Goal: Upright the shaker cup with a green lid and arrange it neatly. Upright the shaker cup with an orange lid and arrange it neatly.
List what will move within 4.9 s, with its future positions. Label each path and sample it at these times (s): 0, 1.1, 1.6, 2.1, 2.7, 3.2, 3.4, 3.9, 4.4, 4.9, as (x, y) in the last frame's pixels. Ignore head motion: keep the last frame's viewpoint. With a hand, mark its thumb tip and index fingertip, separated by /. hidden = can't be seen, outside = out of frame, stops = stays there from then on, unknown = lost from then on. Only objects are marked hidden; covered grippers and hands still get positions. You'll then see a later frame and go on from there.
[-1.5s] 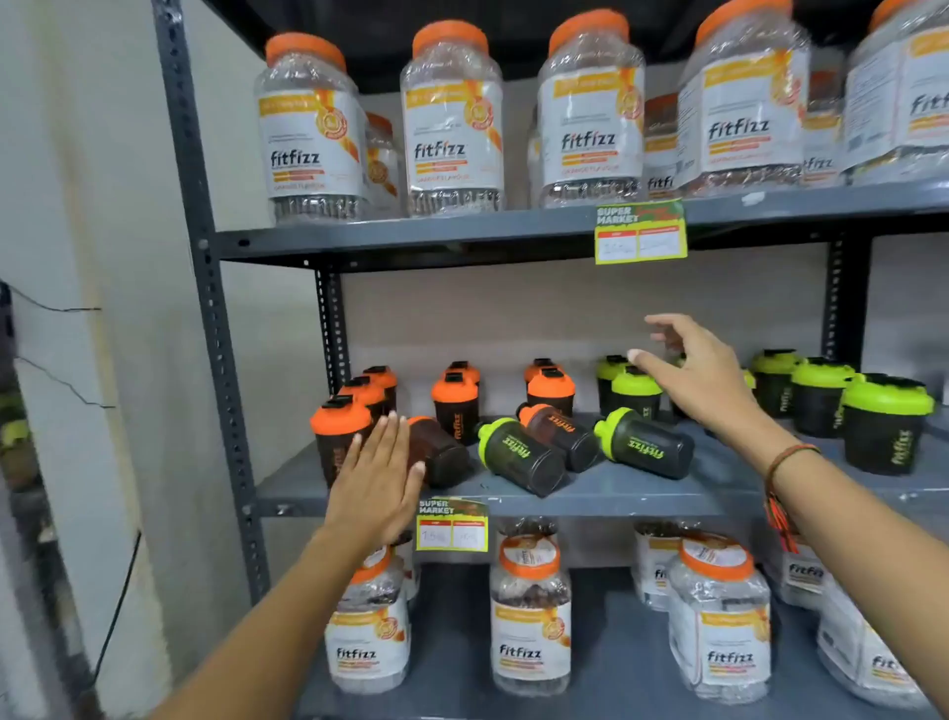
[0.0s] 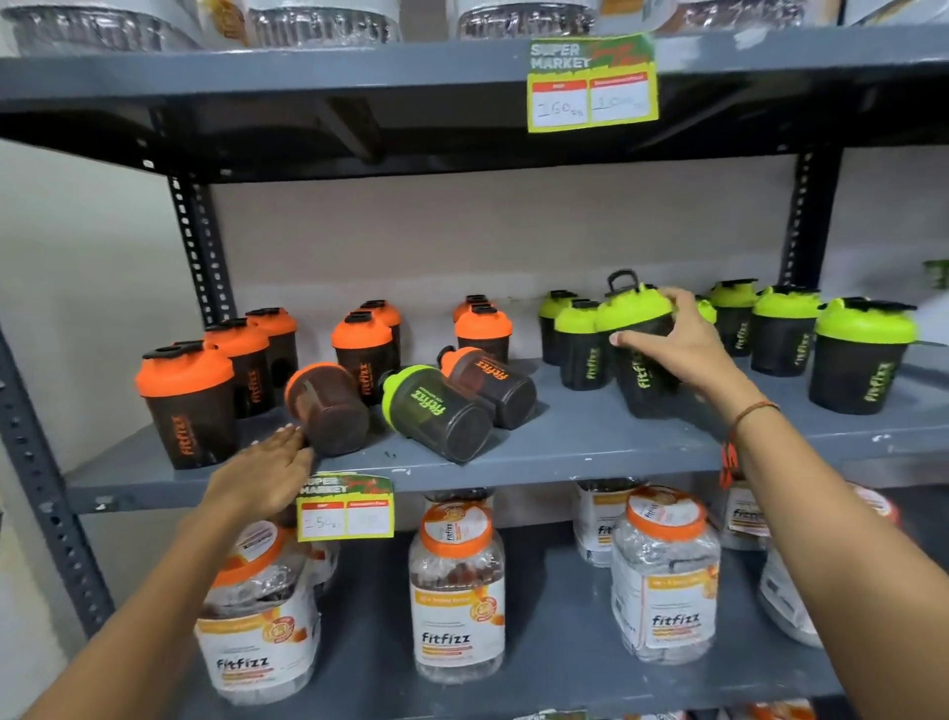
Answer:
black shaker cup with green lid and raised loop: (642, 347) (731, 360) stops
black shaker cup with orange lid and raised loop: (488, 386) (488, 386) (494, 389) (522, 362) (513, 373) stops
black shaker cup with green lid: (436, 414) (436, 414) (436, 414) (436, 414) (436, 414) (436, 425) (438, 423) (565, 255) (625, 371) (614, 374)
right hand: (613, 336)/(654, 295) (585, 304)/(603, 268) (463, 383)/(485, 386) (501, 371)/(516, 340) (488, 283)/(514, 242) (377, 417)/(407, 366) (383, 417)/(406, 367) (541, 227)/(588, 191) (595, 352)/(637, 314) (555, 298)/(605, 245)

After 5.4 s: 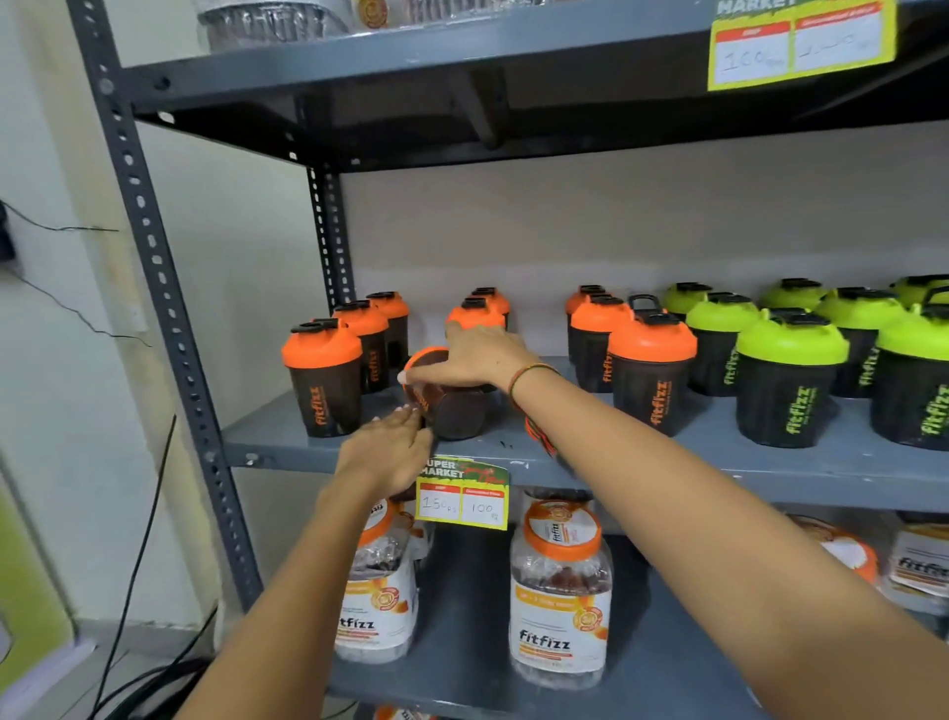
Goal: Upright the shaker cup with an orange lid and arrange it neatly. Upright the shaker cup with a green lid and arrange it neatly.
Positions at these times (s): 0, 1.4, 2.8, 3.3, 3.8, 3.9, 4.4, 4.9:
black shaker cup with green lid and raised loop: (918, 377) (918, 377) (918, 377) (918, 377) (918, 377) (918, 377) (940, 376) (947, 382)
black shaker cup with orange lid and raised loop: (651, 371) (651, 371) (625, 384) stops
black shaker cup with orange lid: (448, 396) (475, 378) stops
left hand: (423, 428)/(418, 404) (425, 431)/(418, 413) (494, 423)/(456, 387) (490, 427)/(455, 388) (552, 345)/(536, 350) (689, 377)/(671, 376) (863, 432)/(764, 394) (851, 432)/(768, 403)
right hand: (400, 371)/(452, 342) (493, 383)/(528, 307) (599, 418)/(640, 363) (597, 421)/(637, 361) (744, 384)/(782, 340) (828, 372)/(869, 327) (932, 409)/outside (943, 433)/outside

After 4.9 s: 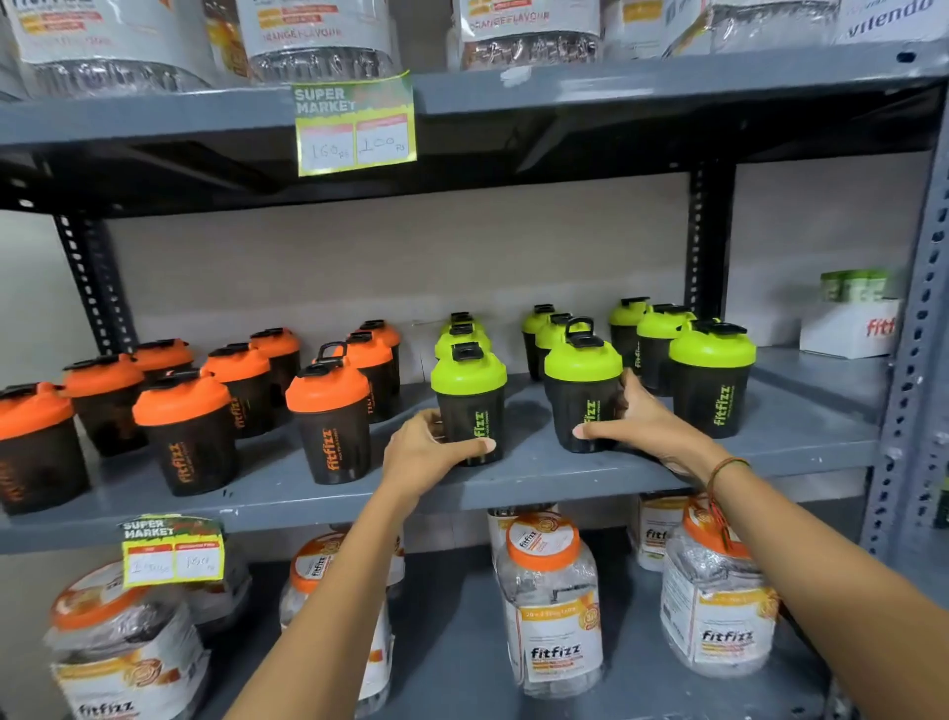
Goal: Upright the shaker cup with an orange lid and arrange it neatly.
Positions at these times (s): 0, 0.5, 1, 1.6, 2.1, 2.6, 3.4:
left hand: (497, 444)/(465, 423) (500, 448)/(453, 412) (626, 443)/(567, 382) (632, 428)/(576, 406) (595, 443)/(550, 402) (41, 458)/outside (54, 483)/(24, 469)
right hand: (573, 434)/(593, 372) (576, 434)/(597, 369) (708, 377)/(779, 342) (700, 419)/(741, 386) (702, 366)/(797, 325) (121, 475)/(177, 377) (133, 481)/(206, 437)

